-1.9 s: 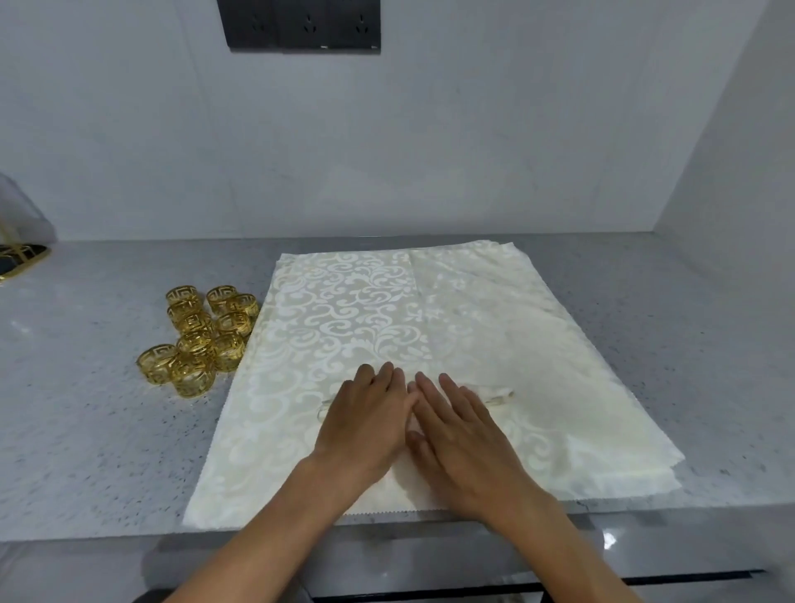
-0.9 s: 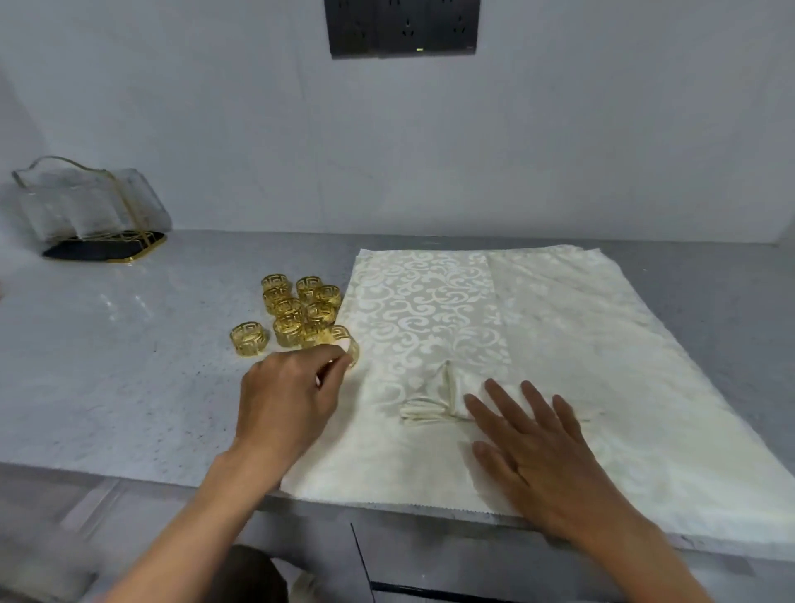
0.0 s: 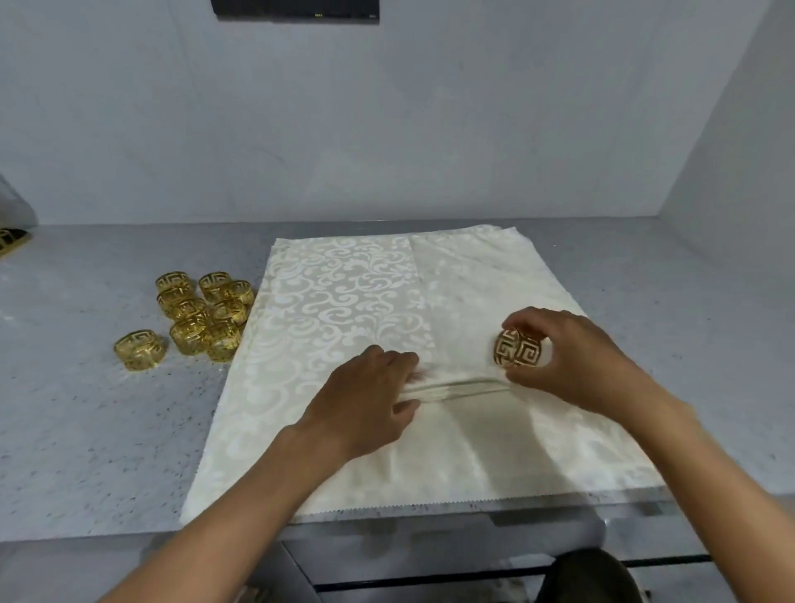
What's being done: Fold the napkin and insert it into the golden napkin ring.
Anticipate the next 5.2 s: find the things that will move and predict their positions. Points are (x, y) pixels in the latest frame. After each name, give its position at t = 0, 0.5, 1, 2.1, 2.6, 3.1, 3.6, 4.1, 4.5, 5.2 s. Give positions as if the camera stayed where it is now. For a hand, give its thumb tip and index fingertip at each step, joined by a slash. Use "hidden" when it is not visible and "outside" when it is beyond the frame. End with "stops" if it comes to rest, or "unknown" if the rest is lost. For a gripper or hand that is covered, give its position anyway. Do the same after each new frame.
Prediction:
cream patterned napkin: (422, 390) (427, 382) (423, 386) (441, 417) (425, 409) (417, 395) (422, 389) (423, 354) (426, 380) (421, 357)
golden napkin ring: (517, 349) (465, 377) (439, 389) hidden (422, 391) (419, 380) (423, 371) (426, 375) (427, 367) (425, 374)
left hand: (423, 392)/(422, 362) (394, 406)/(401, 388) (413, 368)/(420, 363) (399, 399)/(449, 377) (433, 419)/(418, 333) (410, 403)/(400, 371) (409, 389)/(417, 387) (387, 311)/(398, 295) (355, 356)/(353, 355) (408, 406)/(410, 387)
right hand: (510, 377)/(506, 336) (459, 401)/(452, 368) (457, 416)/(453, 383) (456, 446)/(469, 462) (437, 419)/(431, 334) (437, 405)/(447, 362) (445, 389)/(446, 388) (447, 305)/(435, 294) (500, 340)/(508, 346) (407, 377)/(448, 403)

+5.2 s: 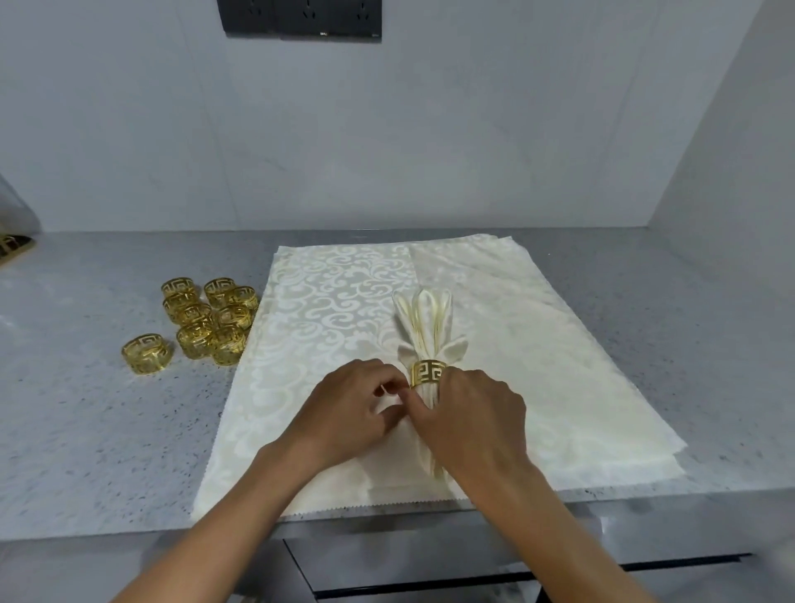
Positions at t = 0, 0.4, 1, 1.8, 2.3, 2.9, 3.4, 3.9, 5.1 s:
cream patterned napkin: (427, 354) (522, 262) (539, 220) (538, 233) stops
golden napkin ring: (429, 373) (525, 285) (544, 235) stops
cream patterned napkin: (472, 333) (472, 333) (472, 333) (472, 333) (420, 344) (428, 339) (435, 245) (425, 233) (449, 358)
left hand: (410, 406)/(413, 388) (451, 315)/(457, 310) (462, 297)/(462, 285) (423, 482)/(416, 451) (402, 427)/(398, 433) (288, 447)/(292, 444) (250, 115)/(260, 113) (246, 270)/(270, 254) (345, 369)/(342, 344)
right hand: (410, 377)/(449, 403) (537, 285)/(550, 309) (551, 235)/(557, 243) (486, 489)/(484, 464) (491, 458)/(485, 446) (592, 426)/(579, 429) (652, 125)/(634, 114) (658, 270)/(633, 245) (561, 343)/(560, 317)

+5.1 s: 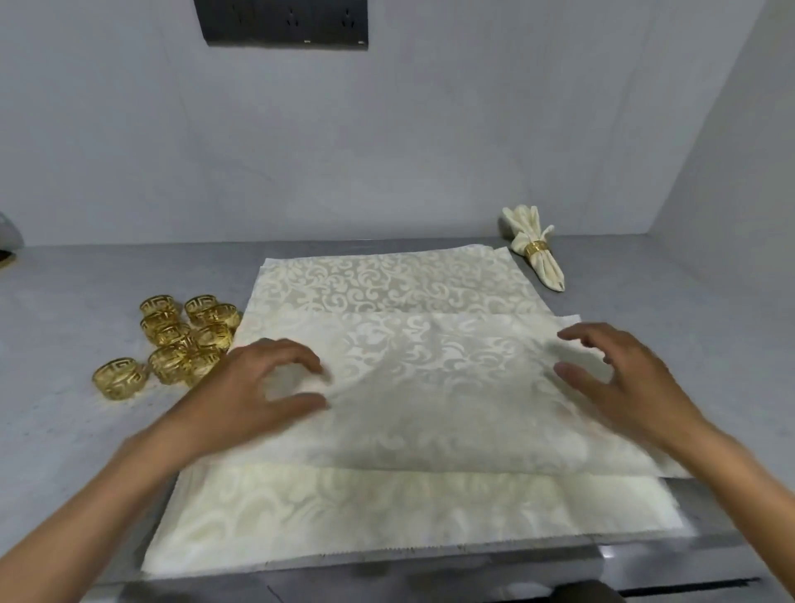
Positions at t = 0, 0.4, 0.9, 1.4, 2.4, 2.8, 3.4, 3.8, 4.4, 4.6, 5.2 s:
cream patterned napkin: (435, 388) (419, 393) (414, 409) (416, 406) (408, 394) (420, 408) (418, 408) (413, 406) (417, 399) (434, 394) (423, 412)
left hand: (323, 401)/(322, 373) (284, 469)/(299, 462) (273, 392)/(287, 386) (264, 341)/(265, 347) (371, 444)/(359, 389) (306, 461)/(295, 409) (307, 460)/(296, 410) (310, 454)/(305, 412) (265, 331)/(274, 323) (324, 372)/(334, 353) (200, 520)/(213, 492)
right hand: (555, 369)/(554, 340) (532, 448)/(502, 435) (535, 367)/(510, 352) (560, 328)/(557, 328) (368, 439)/(371, 397) (584, 452)/(595, 409) (584, 446)/(608, 414) (324, 462)/(347, 429) (332, 437)/(325, 405) (379, 371)/(370, 380) (400, 431)/(387, 432)

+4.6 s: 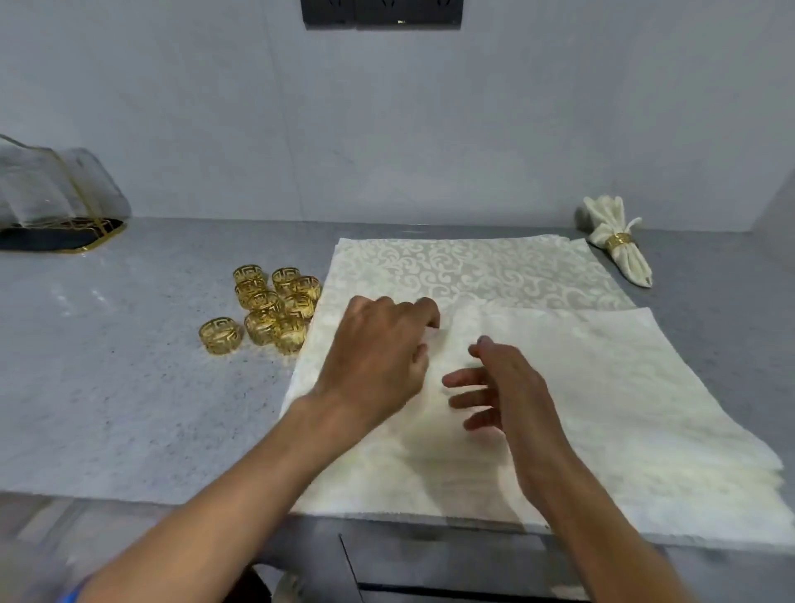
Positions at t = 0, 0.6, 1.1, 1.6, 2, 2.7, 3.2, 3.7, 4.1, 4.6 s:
cream patterned napkin: (528, 373) (512, 391) (512, 390) (509, 388) (510, 387) (509, 395) (500, 384) (503, 384) (513, 393) (501, 389)
left hand: (415, 342)/(426, 325) (296, 466)/(308, 443) (297, 456)/(306, 443) (288, 469)/(296, 463) (302, 442)/(314, 434) (440, 428)/(427, 361) (445, 433)/(429, 372) (453, 430)/(440, 365) (493, 432)/(492, 410) (516, 470)/(527, 450)
right hand: (474, 344)/(460, 353) (482, 409)/(470, 407) (485, 426)/(476, 407) (496, 444)/(481, 435) (491, 449)/(479, 443) (447, 337)/(454, 310) (627, 329)/(629, 312) (641, 314)/(647, 323) (549, 417)/(554, 424) (550, 477)/(526, 458)

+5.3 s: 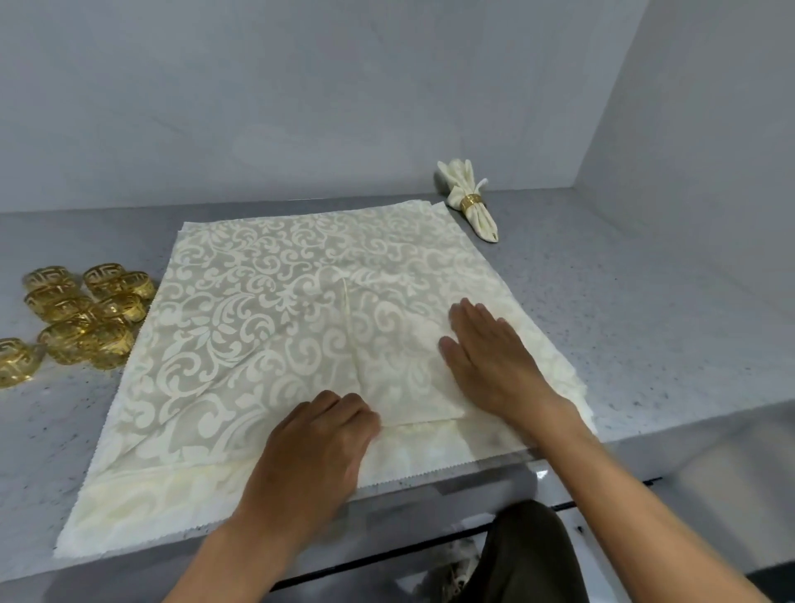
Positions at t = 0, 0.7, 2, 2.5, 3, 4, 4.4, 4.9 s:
cream patterned napkin: (354, 361) (380, 377) (385, 367) (387, 365) (389, 355) (386, 356) (375, 356) (371, 352)
left hand: (360, 431)/(369, 438) (414, 482)/(422, 486) (297, 360)/(294, 371) (336, 348)/(364, 308) (413, 398)/(412, 402) (402, 425)/(373, 451) (379, 424)/(379, 418) (390, 420)/(385, 434)
right hand: (447, 335)/(456, 316) (399, 407)/(382, 435) (390, 424)/(392, 410) (394, 426)/(400, 436) (438, 372)/(437, 386) (446, 292)/(459, 304) (393, 304)/(403, 302) (394, 294)/(390, 289)

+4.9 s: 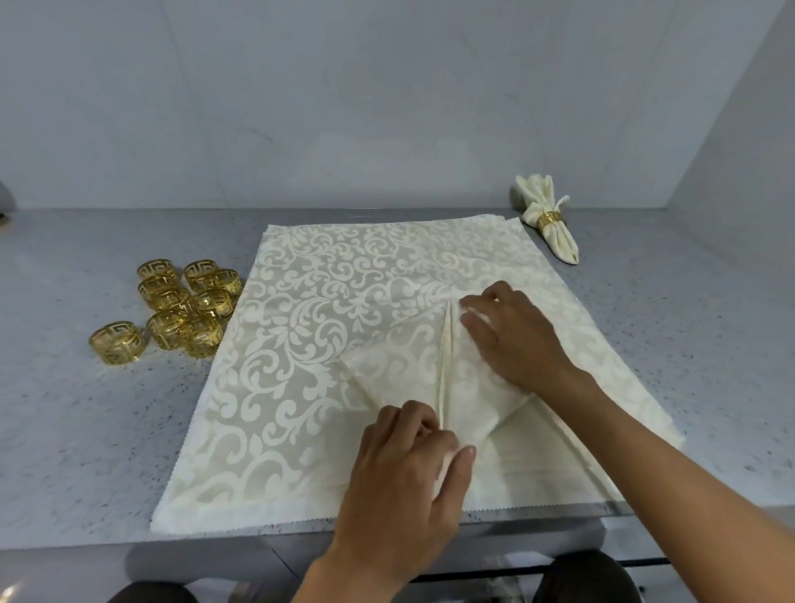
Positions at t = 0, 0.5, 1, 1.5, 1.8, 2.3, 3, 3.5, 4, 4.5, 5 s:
cream patterned napkin: (443, 370) (467, 403) (472, 407) (470, 404) (463, 408) (481, 401) (486, 390) (488, 387) (436, 452) (433, 460) (420, 448)
left hand: (465, 447)/(456, 460) (404, 396)/(409, 411) (432, 459)/(438, 415) (456, 382)/(461, 342) (454, 381)/(464, 344) (472, 456)/(464, 394) (446, 379)/(426, 399) (450, 376)/(434, 391) (445, 454)/(434, 421) (424, 451)/(424, 454) (442, 460)/(427, 445)
right hand: (469, 312)/(463, 306) (496, 382)/(492, 386) (485, 417)/(493, 402) (489, 407)/(486, 391) (474, 369)/(496, 332) (517, 424)/(518, 433) (532, 425)/(524, 444) (526, 435)/(532, 449) (449, 521)/(438, 489) (500, 493)/(472, 487) (430, 437)/(428, 403)

